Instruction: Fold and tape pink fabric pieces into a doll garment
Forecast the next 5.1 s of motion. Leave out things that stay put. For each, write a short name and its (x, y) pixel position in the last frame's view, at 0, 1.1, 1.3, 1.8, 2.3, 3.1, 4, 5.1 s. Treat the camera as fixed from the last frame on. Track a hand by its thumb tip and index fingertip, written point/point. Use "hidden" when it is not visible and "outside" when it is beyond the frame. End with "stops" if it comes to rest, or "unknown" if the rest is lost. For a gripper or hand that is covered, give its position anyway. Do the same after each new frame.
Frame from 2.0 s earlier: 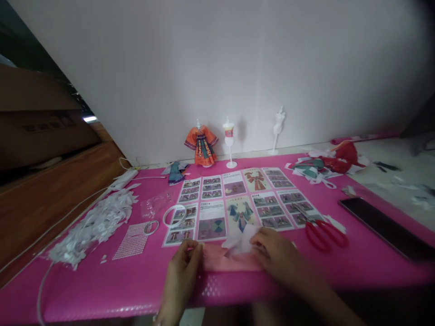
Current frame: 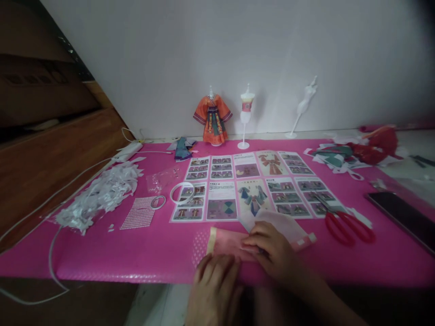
pink fabric doll garment: (242, 243) (241, 245) (241, 245) (241, 246) (241, 246) (243, 245) (244, 246) (238, 255)
left hand: (239, 284)/(243, 265) (241, 281)/(240, 263) (240, 281)/(240, 262) (244, 284)/(241, 260) (245, 283)/(240, 262) (239, 274)/(240, 254) (250, 286)/(243, 256) (214, 247)/(207, 257)
right hand: (251, 247)/(243, 246) (248, 256)/(243, 256) (249, 257)/(244, 257) (248, 257)/(245, 259) (247, 256)/(244, 259) (248, 258)/(246, 262) (247, 272)/(258, 275) (249, 246)/(246, 250)

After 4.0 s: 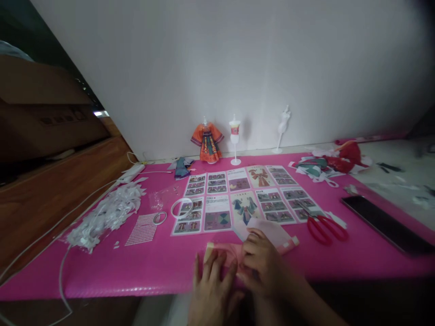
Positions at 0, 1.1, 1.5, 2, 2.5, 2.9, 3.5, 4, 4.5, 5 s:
pink fabric doll garment: (238, 252) (231, 257) (244, 243) (252, 218) (247, 211) (245, 212) stops
left hand: (245, 290)/(237, 261) (210, 248)/(204, 259) (218, 232)/(212, 239) (238, 207)/(232, 213) (239, 198)/(235, 200) (242, 210)/(235, 215) (241, 206)/(238, 211) (243, 207)/(242, 211) (245, 210)/(245, 212) (247, 210)/(246, 211)
right hand: (240, 273)/(249, 276) (240, 249)/(239, 254) (256, 243)/(256, 247) (252, 203)/(244, 200) (243, 202)/(246, 207) (244, 203)/(242, 207) (241, 209)/(241, 204) (244, 206)/(241, 207) stops

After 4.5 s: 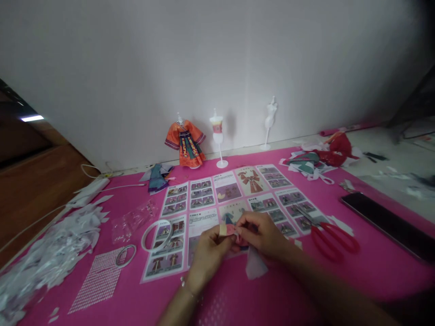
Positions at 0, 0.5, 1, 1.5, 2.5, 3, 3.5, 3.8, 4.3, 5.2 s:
left hand: (240, 237)/(239, 236) (243, 238)/(240, 236) (234, 231)/(232, 229) (237, 233)/(236, 231) (237, 236)/(236, 232) (241, 237)/(240, 235) (243, 240)/(242, 240) (245, 243)/(243, 238) (246, 245)/(243, 241) (245, 247)/(243, 242)
right hand: (238, 229)/(237, 234) (237, 230)/(237, 233) (237, 236)/(239, 237) (238, 234)/(237, 233) (238, 237)/(242, 239) (239, 238)/(243, 240) (240, 239)/(244, 243) (240, 242)/(244, 245) (240, 244)/(243, 245) (240, 245)/(244, 246)

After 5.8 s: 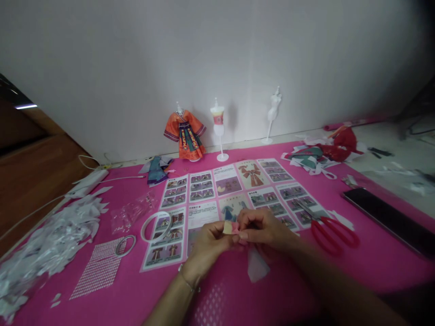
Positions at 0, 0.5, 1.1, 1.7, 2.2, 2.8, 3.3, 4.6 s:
left hand: (246, 239)/(243, 234) (245, 240)/(243, 235) (246, 239)/(244, 236) (246, 240)/(245, 238) (241, 233)/(239, 229) (241, 229)/(238, 225) (242, 234)/(240, 227) (238, 230)/(239, 228)
right hand: (239, 237)/(243, 239) (239, 238)/(242, 239) (240, 239)/(243, 240) (240, 240)/(242, 240) (240, 229)/(239, 228) (238, 227)/(240, 231) (238, 231)/(240, 234) (243, 229)/(244, 234)

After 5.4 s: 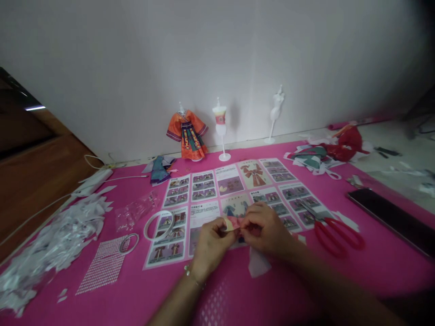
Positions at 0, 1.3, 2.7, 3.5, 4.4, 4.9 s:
pink fabric doll garment: (237, 227) (236, 232) (245, 236) (244, 237) (244, 234) (236, 234)
left hand: (240, 231)/(240, 230) (236, 226)/(238, 225) (229, 226)/(232, 230) (17, 316)/(36, 312) (122, 278)/(128, 276) (213, 236)/(214, 241)
right hand: (245, 229)/(245, 234) (243, 227)/(246, 231) (241, 223)/(240, 228) (246, 216)/(244, 221) (244, 217)/(243, 223) (239, 227)/(241, 226)

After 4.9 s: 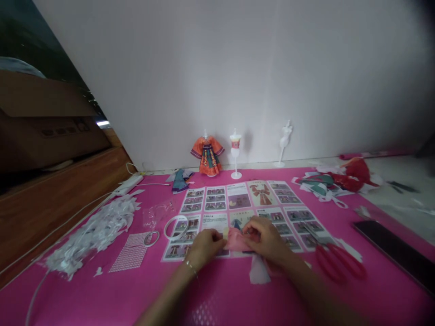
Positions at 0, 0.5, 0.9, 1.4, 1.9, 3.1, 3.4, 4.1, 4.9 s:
left hand: (222, 242)/(222, 246) (234, 237)/(232, 238) (241, 231)/(237, 235) (239, 234)/(239, 241) (239, 235)/(239, 239) (237, 236)/(238, 238) (237, 235)/(238, 238) (233, 228)/(235, 238) (230, 229)/(230, 238)
right hand: (244, 236)/(246, 235) (242, 233)/(244, 232) (243, 231)/(244, 235) (244, 231)/(240, 230) (242, 231)/(239, 234) (242, 234)/(236, 235) (242, 234)/(237, 236) (240, 237)/(235, 238) (244, 231)/(246, 236)

